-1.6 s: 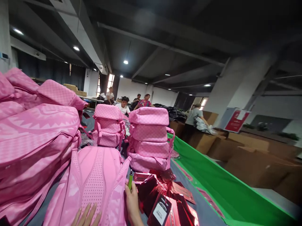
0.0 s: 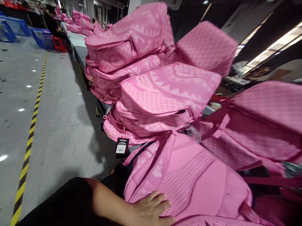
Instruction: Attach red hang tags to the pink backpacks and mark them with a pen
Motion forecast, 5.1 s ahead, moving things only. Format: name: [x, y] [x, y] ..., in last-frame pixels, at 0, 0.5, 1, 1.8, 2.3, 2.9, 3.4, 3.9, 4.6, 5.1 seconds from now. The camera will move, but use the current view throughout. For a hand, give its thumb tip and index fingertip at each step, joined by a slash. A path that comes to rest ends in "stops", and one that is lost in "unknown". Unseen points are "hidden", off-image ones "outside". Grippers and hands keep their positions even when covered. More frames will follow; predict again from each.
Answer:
pink backpack: [189, 185] [194, 195] [176, 194] [175, 220] [184, 208] [181, 195] [178, 191] [175, 192] [177, 197] outside
left hand: outside/[175, 216] outside outside outside/[232, 206] outside/[214, 220] outside/[211, 218] outside/[211, 217] [215, 225]/[212, 217] [209, 211]/[216, 203] outside

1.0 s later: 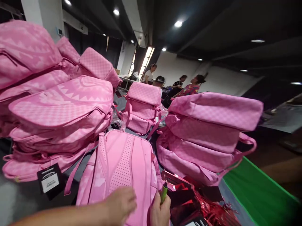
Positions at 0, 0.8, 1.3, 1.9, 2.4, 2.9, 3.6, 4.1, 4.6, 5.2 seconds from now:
pink backpack: [120, 179] [119, 202] [120, 186] [117, 178] [117, 175] [115, 179] [118, 182] [134, 215] outside [131, 224]
green pen-shaped tool: [164, 192] [152, 208] [162, 186] [162, 183] [153, 178] [152, 171] [155, 176] [175, 198] [148, 197] outside
left hand: [138, 198]/[136, 197] [144, 168]/[140, 159] [141, 182]/[137, 175] [140, 181]/[136, 176] [139, 180]/[137, 175] [139, 178]/[137, 174] [135, 172]/[136, 163] [153, 177]/[144, 169] [139, 165]/[147, 149] [144, 185]/[164, 161]
right hand: [154, 191]/[155, 189] [152, 211]/[151, 199] [165, 192]/[161, 179] [154, 175]/[151, 177] [147, 174]/[144, 178] [143, 169]/[144, 177] [146, 174]/[145, 178] [162, 189]/[159, 178] [146, 190]/[141, 181] [145, 222]/[138, 213]

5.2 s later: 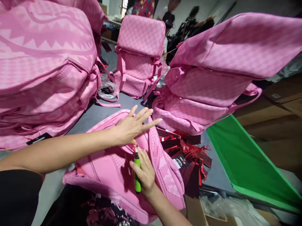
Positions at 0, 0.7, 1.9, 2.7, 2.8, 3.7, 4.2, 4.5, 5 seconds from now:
pink backpack: [125, 169] [126, 164] [131, 166] [128, 163] [127, 164] [123, 158] [123, 150] [119, 156] [128, 170]
green pen-shaped tool: [137, 173] [143, 167] [146, 132] [141, 140] [143, 141] [137, 140] [139, 142] [133, 140] [132, 143]
left hand: [137, 142]/[159, 120] [134, 138]/[157, 119] [131, 131]/[141, 113] [133, 124]/[140, 113] [133, 123]/[140, 113] [131, 125]/[139, 114] [128, 131]/[140, 114] [116, 132]/[135, 110] [115, 126]/[134, 112]
right hand: [137, 167]/[130, 163] [139, 159]/[139, 152] [139, 134]/[147, 124] [139, 141]/[132, 139] [139, 140]/[132, 140] [139, 143]/[132, 144] [141, 145]/[133, 145] [133, 144]/[126, 139] [131, 143]/[124, 137]

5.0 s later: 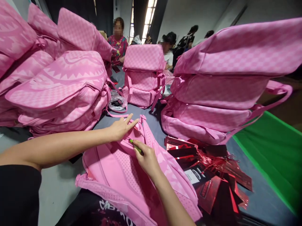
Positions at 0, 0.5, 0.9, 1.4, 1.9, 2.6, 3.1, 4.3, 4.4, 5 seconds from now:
pink backpack: [134, 176] [135, 173] [135, 172] [134, 169] [135, 165] [135, 162] [137, 162] [127, 131] stops
green pen-shaped tool: [137, 148] [133, 143] [130, 142] [127, 139] [133, 141] [131, 142] [126, 139] hidden hidden hidden
left hand: [122, 132]/[138, 120] [121, 133]/[133, 117] [120, 132]/[132, 118] [117, 132]/[130, 117] [118, 129]/[130, 117] [118, 129]/[130, 117] [118, 129]/[130, 115] [132, 118]/[132, 112] [133, 119]/[134, 114] [128, 120]/[131, 118]
right hand: [135, 148]/[129, 142] [132, 143]/[128, 137] [129, 141]/[125, 135] [126, 138]/[122, 133] [131, 139]/[127, 135] [131, 139]/[126, 136] [125, 138]/[121, 133] unknown

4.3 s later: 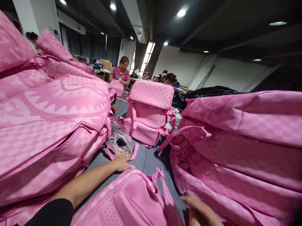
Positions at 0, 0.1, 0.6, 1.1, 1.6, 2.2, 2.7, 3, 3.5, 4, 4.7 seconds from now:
pink backpack: [127, 204] [127, 204] [127, 204] [127, 204] [127, 204] [127, 204] [127, 204] outside outside outside outside
small black card: hidden hidden hidden hidden hidden [143, 149] [168, 223] [154, 209] [147, 214] [140, 197] [133, 186]
clear plastic bag of black cards: [119, 141] [119, 141] [120, 145] [120, 144] [119, 145] [122, 148] stops
left hand: [133, 166]/[132, 154] [135, 168]/[135, 157] [127, 168]/[131, 164] [127, 167]/[132, 165] unknown

